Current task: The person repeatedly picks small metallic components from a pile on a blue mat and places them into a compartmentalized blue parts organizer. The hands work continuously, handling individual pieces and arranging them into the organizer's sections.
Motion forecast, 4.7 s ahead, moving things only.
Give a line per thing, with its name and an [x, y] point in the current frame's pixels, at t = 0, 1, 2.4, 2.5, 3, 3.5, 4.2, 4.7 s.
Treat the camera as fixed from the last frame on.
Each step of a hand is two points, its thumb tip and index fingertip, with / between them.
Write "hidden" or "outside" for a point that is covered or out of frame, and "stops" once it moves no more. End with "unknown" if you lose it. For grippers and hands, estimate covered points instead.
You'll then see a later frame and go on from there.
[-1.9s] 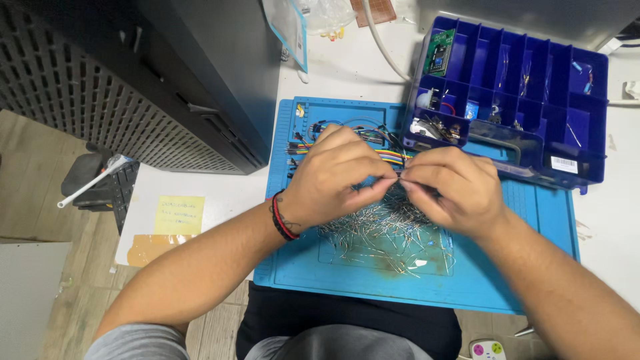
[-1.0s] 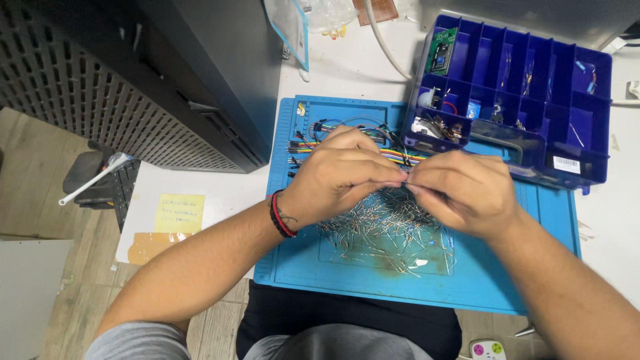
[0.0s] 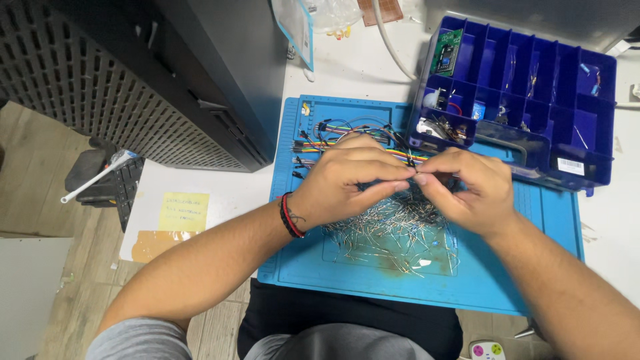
left hand: [405, 181]/[412, 177] [401, 177]/[405, 172] [397, 176]/[401, 173] [397, 176]/[399, 172] [397, 176]/[396, 173] [399, 180]/[397, 176] [399, 181]/[398, 177] [401, 180]/[402, 175]
right hand: [417, 172]/[419, 171] [410, 169]/[413, 165] [406, 176]/[404, 175] [408, 176]/[407, 173] [411, 174]/[410, 177] [406, 180]/[406, 180] [413, 178]/[415, 178] [411, 175]/[414, 167]

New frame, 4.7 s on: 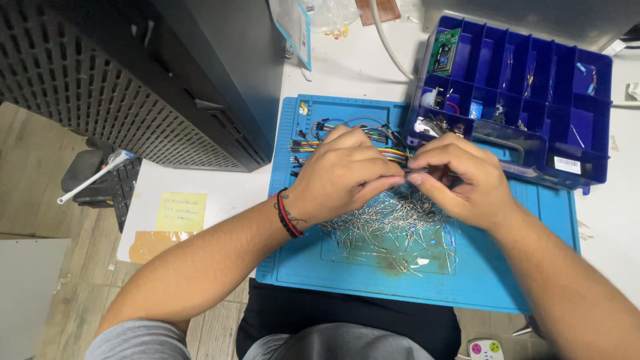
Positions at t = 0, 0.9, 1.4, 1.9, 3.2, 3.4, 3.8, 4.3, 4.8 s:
left hand: [400, 180]/[401, 174] [403, 181]/[404, 172] [395, 163]/[397, 160] [395, 167]/[397, 164] [390, 184]/[380, 188] [388, 186]/[376, 190] [383, 184]/[384, 189] [390, 193]/[378, 190] [375, 191]/[367, 187]
right hand: [409, 174]/[412, 167] [401, 195]/[415, 145] [455, 127]/[494, 84] [514, 87]/[566, 21] [439, 168]/[480, 185] [423, 204]/[456, 189] [419, 180]/[452, 185] [416, 194]/[414, 188] [401, 191]/[401, 189]

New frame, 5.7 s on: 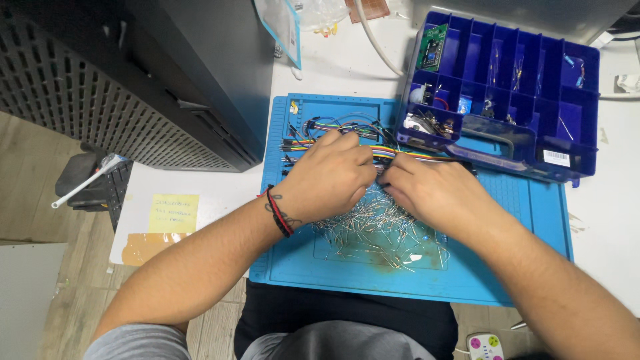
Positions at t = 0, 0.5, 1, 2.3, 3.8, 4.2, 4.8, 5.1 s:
small blue capacitor: hidden [382, 177] [391, 170] [538, 66] hidden hidden hidden hidden
left hand: [365, 182]/[362, 182] [369, 180]/[369, 174] [386, 170]/[383, 166] [385, 171]/[385, 169] [386, 223]/[372, 204] [393, 224]/[385, 207] [400, 206]/[395, 200] [398, 205]/[390, 198]
right hand: [390, 189]/[398, 186] [390, 182]/[393, 177] [396, 174]/[400, 164] [545, 78]/[556, 76] [421, 222]/[416, 212] [419, 221]/[417, 212] [421, 210]/[421, 210] [451, 197]/[443, 181]

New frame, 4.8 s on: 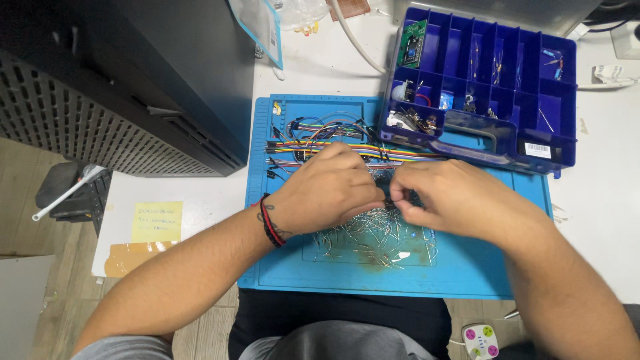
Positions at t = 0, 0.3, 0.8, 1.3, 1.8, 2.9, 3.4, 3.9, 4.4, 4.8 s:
small dark component with wire leads: hidden hidden hidden hidden [386, 182] [379, 167] stops
left hand: [384, 206]/[379, 199] [382, 204]/[375, 197] [378, 220]/[378, 200] [380, 223]/[379, 193] [378, 192]/[377, 191] [367, 169]/[375, 161] [371, 167]/[379, 158] [369, 169]/[379, 160] [370, 170]/[380, 161] [372, 173]/[382, 165]
right hand: [406, 208]/[405, 208] [435, 193]/[427, 178] [428, 207]/[433, 202] [416, 189]/[410, 175] [398, 189]/[389, 179] [392, 167]/[381, 165] [386, 168]/[388, 161] stops

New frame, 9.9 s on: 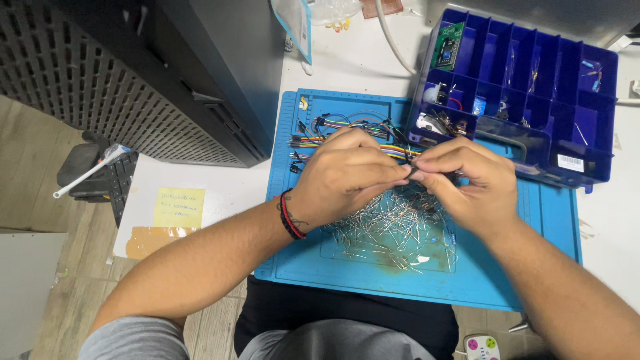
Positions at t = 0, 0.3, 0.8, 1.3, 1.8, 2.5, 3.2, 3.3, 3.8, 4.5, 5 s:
small dark component with wire leads: [413, 170] [412, 170] [413, 171] [413, 173] [459, 137] hidden hidden hidden hidden hidden hidden
left hand: [402, 175]/[407, 174] [402, 175]/[405, 175] [403, 177]/[407, 176] [402, 175]/[407, 172] [404, 179]/[406, 165] [408, 186]/[404, 178] [369, 164]/[366, 189] [354, 148]/[361, 182] [355, 147]/[362, 181] [360, 148]/[360, 185] [402, 180]/[395, 175]
right hand: [412, 166]/[420, 168] [411, 168]/[417, 166] [412, 165]/[416, 166] [410, 172]/[418, 167] [466, 134]/[470, 138] [582, 102]/[577, 92] [395, 214]/[401, 203] [387, 218]/[387, 198] [379, 220]/[376, 198] [396, 208]/[386, 199] [397, 188]/[404, 188]

